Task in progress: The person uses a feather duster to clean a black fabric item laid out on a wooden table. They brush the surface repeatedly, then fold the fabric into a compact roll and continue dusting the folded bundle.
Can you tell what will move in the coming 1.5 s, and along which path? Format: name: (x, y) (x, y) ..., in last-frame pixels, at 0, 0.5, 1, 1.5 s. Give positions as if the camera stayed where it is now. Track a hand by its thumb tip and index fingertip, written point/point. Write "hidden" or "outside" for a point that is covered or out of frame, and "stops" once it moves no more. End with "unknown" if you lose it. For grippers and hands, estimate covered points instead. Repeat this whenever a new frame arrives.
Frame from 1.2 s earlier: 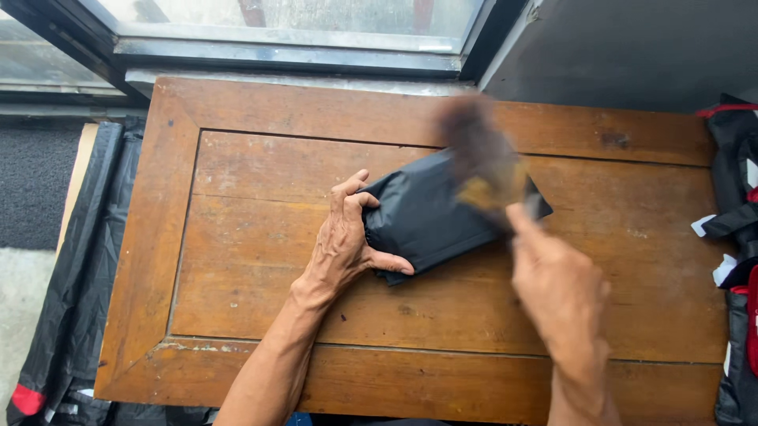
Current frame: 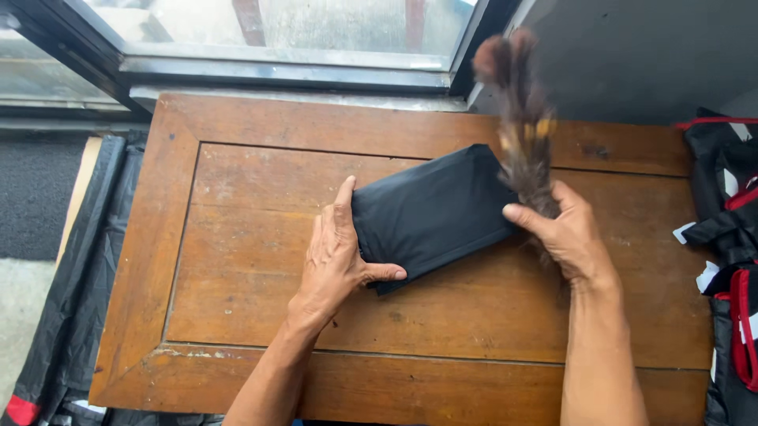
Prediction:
folded black fabric bundle: (436, 213) (451, 237) (439, 248) (447, 243)
brown feather duster: (526, 148) (598, 154) (533, 203) (557, 216)
left hand: (404, 281)/(347, 178) (398, 241)/(387, 196) (398, 340)/(398, 246) (381, 281)/(394, 244)
right hand: (506, 209)/(525, 191) (521, 246)/(535, 227) (506, 271)/(516, 268) (546, 293)/(562, 266)

